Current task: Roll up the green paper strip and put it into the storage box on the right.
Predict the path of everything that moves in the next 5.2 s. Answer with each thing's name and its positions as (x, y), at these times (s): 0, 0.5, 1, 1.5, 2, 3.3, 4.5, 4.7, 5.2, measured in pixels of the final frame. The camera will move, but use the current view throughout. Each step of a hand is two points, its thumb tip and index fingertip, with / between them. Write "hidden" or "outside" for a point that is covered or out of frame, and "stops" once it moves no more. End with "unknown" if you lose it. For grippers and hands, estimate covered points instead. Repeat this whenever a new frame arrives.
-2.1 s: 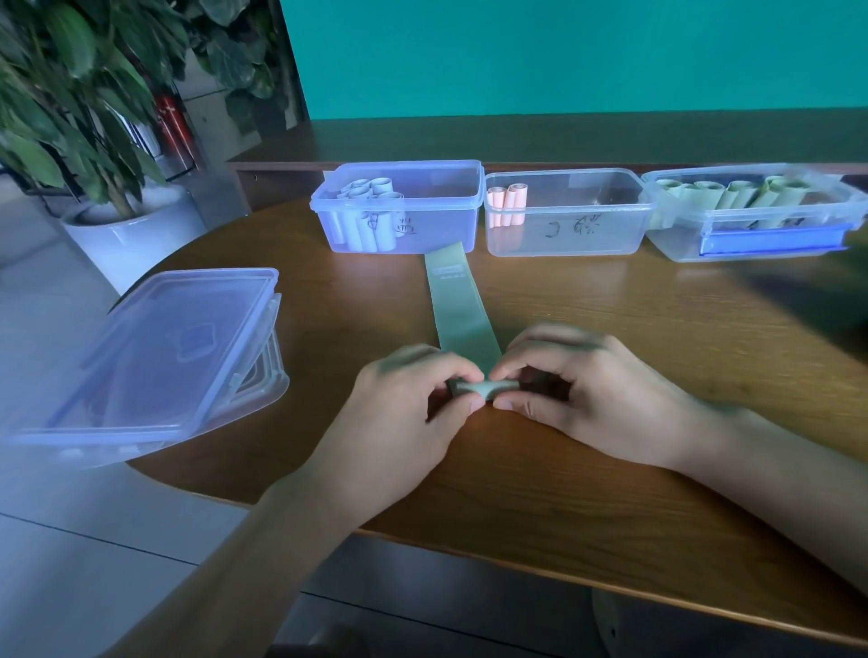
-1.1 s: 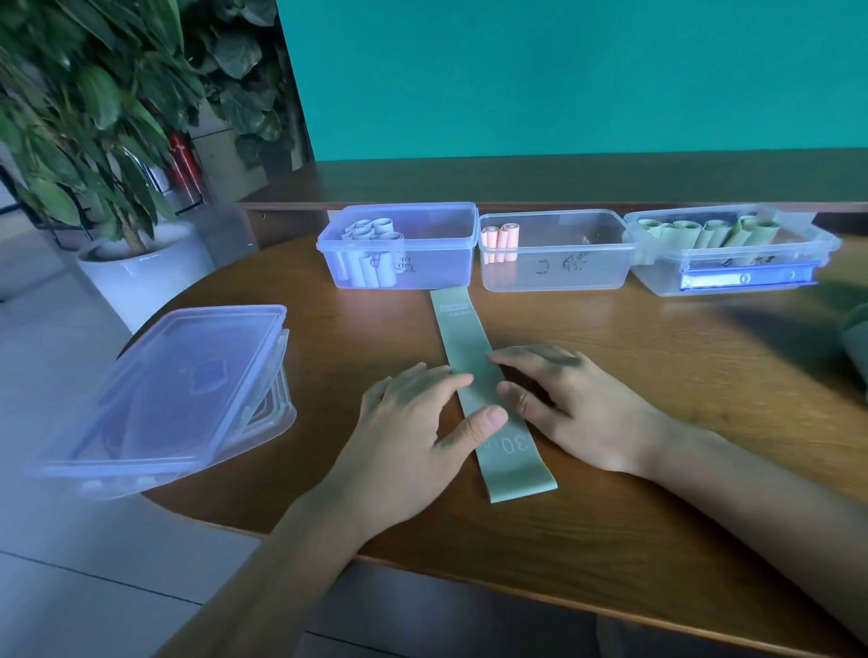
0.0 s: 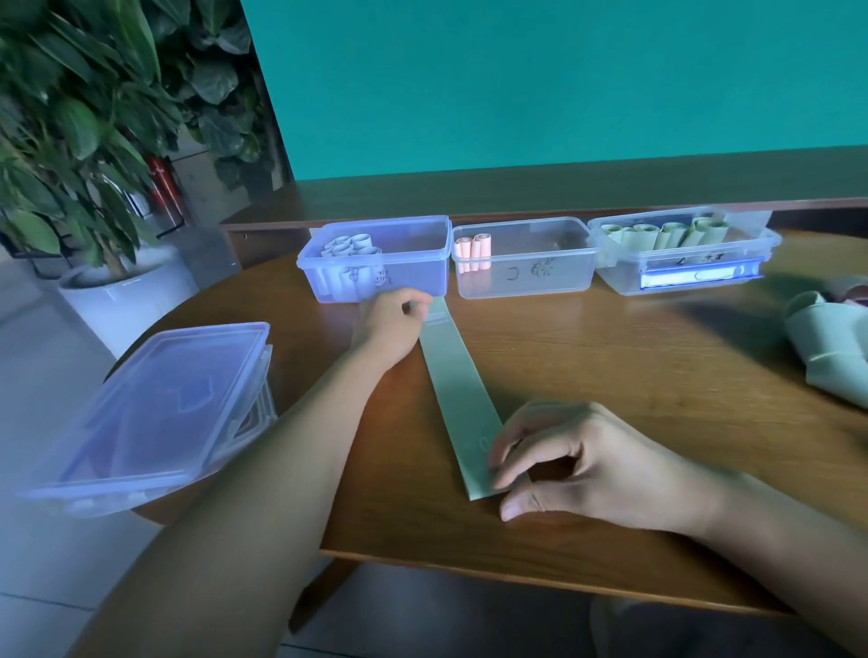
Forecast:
green paper strip: (458, 389) (467, 362) (460, 355) (451, 347) (444, 371) (444, 388) (443, 375) stops
left hand: (419, 306)/(434, 305) (381, 315)/(392, 305) (351, 369)/(356, 350) (396, 434)/(411, 412) (455, 462)/(459, 417) (441, 455)/(427, 458) (447, 448)/(451, 442) (446, 447)/(452, 434) (443, 439)/(450, 423)
right hand: (504, 508)/(494, 484) (562, 427)/(545, 416) (581, 351)/(576, 347) (466, 247)/(467, 235) (444, 319)/(436, 306) (468, 460)/(490, 456) (468, 446)/(471, 446) (470, 447)/(459, 433) (472, 431)/(464, 431)

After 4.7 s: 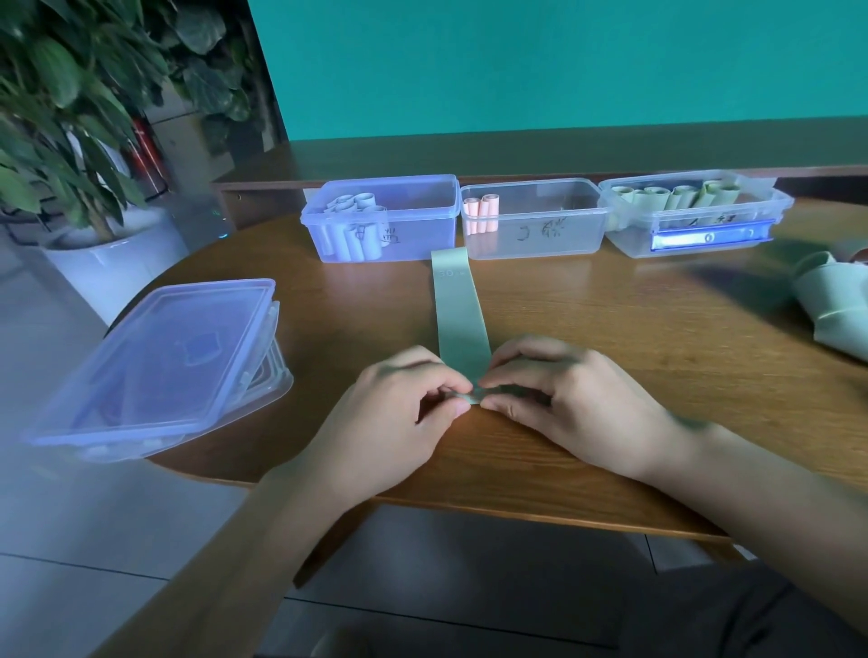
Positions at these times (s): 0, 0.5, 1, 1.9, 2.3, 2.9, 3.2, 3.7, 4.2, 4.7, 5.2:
green paper strip: (461, 324) (461, 324) (459, 318) (460, 314) (459, 311) (458, 307) (456, 303) (457, 298) (459, 296) (459, 290) (456, 288)
left hand: (464, 397)/(469, 385) (460, 390)/(467, 375) (457, 377)/(464, 359) (459, 369)/(463, 346) (458, 364)/(462, 330) (457, 357)/(457, 316) (461, 356)/(459, 314) (463, 348)/(462, 312) (464, 339)/(445, 283) (475, 331)/(456, 294) (464, 325)/(456, 291)
right hand: (491, 396)/(476, 385) (491, 381)/(480, 383) (488, 375)/(473, 365) (488, 357)/(470, 343) (484, 348)/(471, 339) (487, 335)/(472, 331) (485, 332)/(471, 322) (486, 320)/(470, 315) (485, 317)/(473, 313) (483, 313)/(475, 303) (480, 305)/(469, 297)

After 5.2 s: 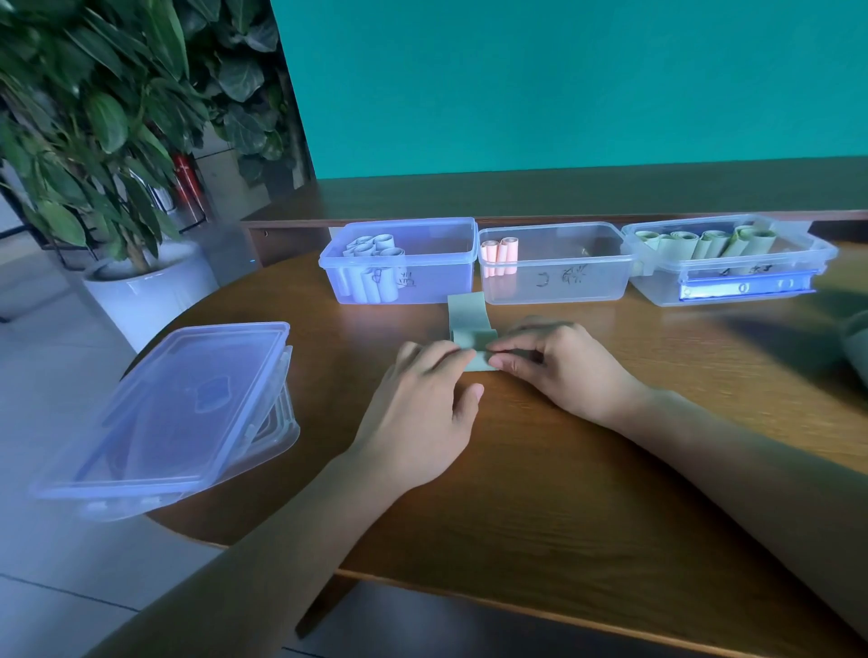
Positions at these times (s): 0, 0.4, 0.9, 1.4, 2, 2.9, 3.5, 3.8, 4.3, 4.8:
green paper strip: (471, 339) (472, 336) (473, 334) (471, 330) (467, 325) (468, 314) (467, 309) (468, 314) (479, 341) (475, 330)
left hand: (478, 380)/(471, 342) (480, 372)/(469, 332) (471, 361)/(469, 330) (472, 354)/(467, 323) (460, 338)/(450, 305) (463, 324)/(461, 304) (459, 316)/(461, 295) (459, 318)/(463, 303) (466, 337)/(469, 323) (469, 334)/(472, 317)
right hand: (495, 358)/(484, 348) (496, 354)/(487, 343) (495, 343)/(489, 334) (491, 337)/(486, 323) (490, 330)/(485, 314) (485, 317)/(478, 303) (482, 314)/(473, 298) (485, 322)/(478, 306) (498, 339)/(489, 322) (483, 338)/(474, 314)

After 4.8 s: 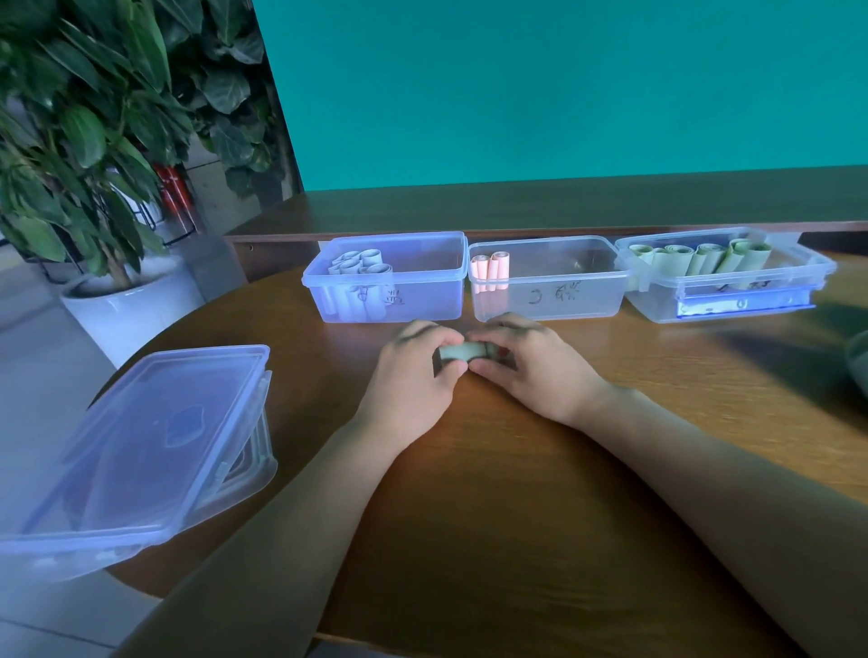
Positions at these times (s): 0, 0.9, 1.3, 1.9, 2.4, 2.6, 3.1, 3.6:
green paper strip: (465, 351) (468, 331) (505, 344) (679, 306) outside outside outside (767, 201)
left hand: (459, 356)/(462, 337) (456, 342)/(459, 317) (483, 351)/(485, 330) (622, 333)/(605, 299) (821, 258)/(824, 218) (840, 259)/(823, 207) (819, 239)/(778, 197) (674, 233)/(669, 229)
right hand: (473, 360)/(464, 334) (475, 344)/(471, 326) (503, 361)/(500, 346) (667, 322)/(648, 319) (840, 292)/(801, 266) outside/(842, 216) (853, 224)/(805, 216) (740, 210)/(742, 204)

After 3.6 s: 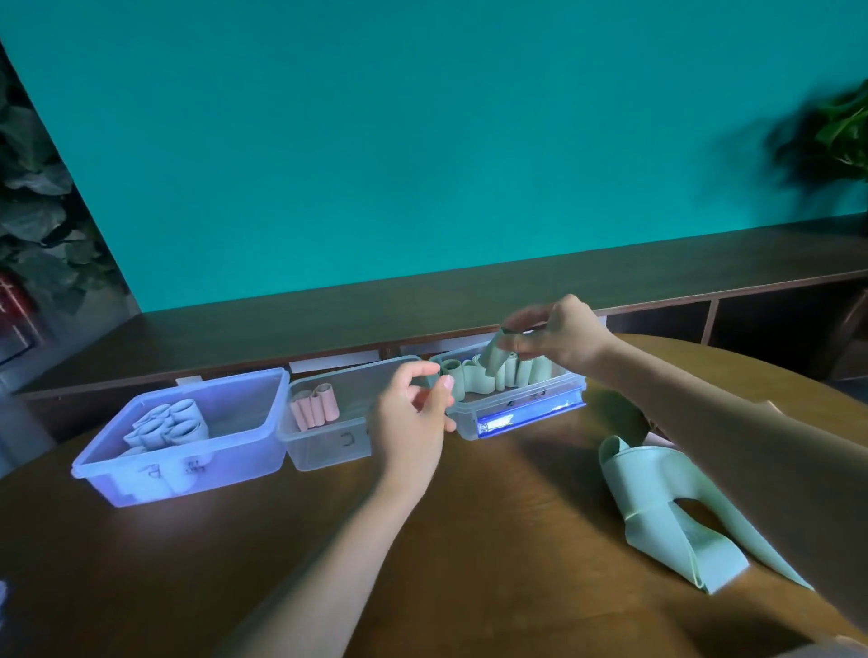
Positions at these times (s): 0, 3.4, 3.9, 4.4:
green paper strip: (496, 351) (464, 400) stops
right hand: (499, 341)/(504, 332) (471, 395)/(469, 386) (465, 384)/(468, 385) (465, 372)/(472, 383)

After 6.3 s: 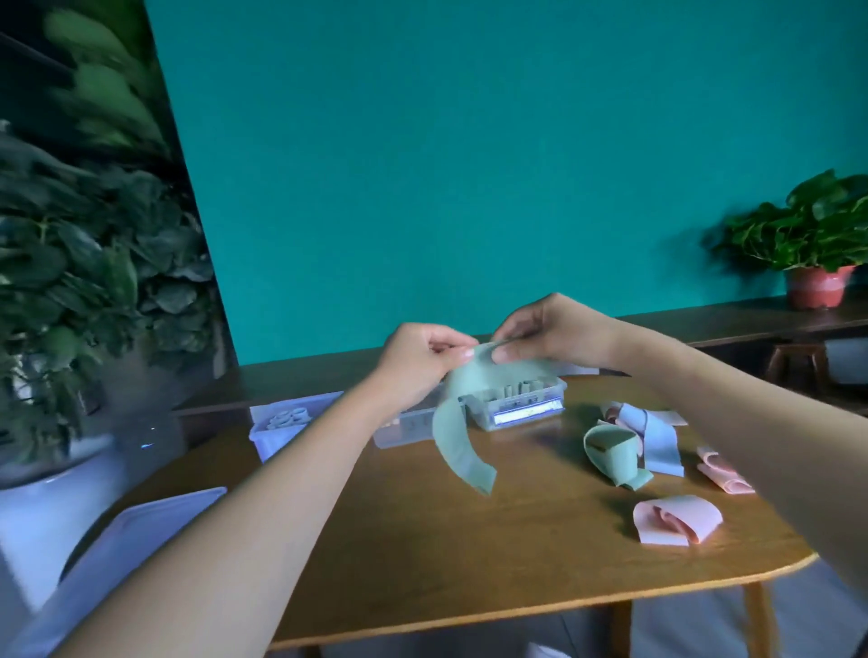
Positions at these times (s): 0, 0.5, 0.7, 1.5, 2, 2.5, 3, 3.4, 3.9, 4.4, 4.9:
green paper strip: (454, 404) (348, 410) (345, 406) (387, 445) (393, 428) (374, 438) (366, 476) (371, 495) (371, 495) (373, 499) (374, 509)
left hand: (469, 353)/(478, 347) (333, 396)/(337, 395) (334, 396)/(336, 393) (371, 390)/(372, 398) (378, 343)/(367, 319) (352, 366)/(337, 357) (327, 428)/(328, 428) (321, 453)/(328, 438) (352, 480)/(350, 473) (381, 549)/(379, 545) (377, 559)/(372, 557)
right hand: (495, 357)/(495, 352) (402, 367)/(409, 362) (386, 356)/(394, 354) (386, 338)/(387, 350) (398, 336)/(396, 319) (377, 417)/(373, 420) (373, 456)/(372, 454) (377, 486)/(382, 477) (400, 535)/(398, 520) (398, 545)/(397, 540) (398, 556)/(403, 556)

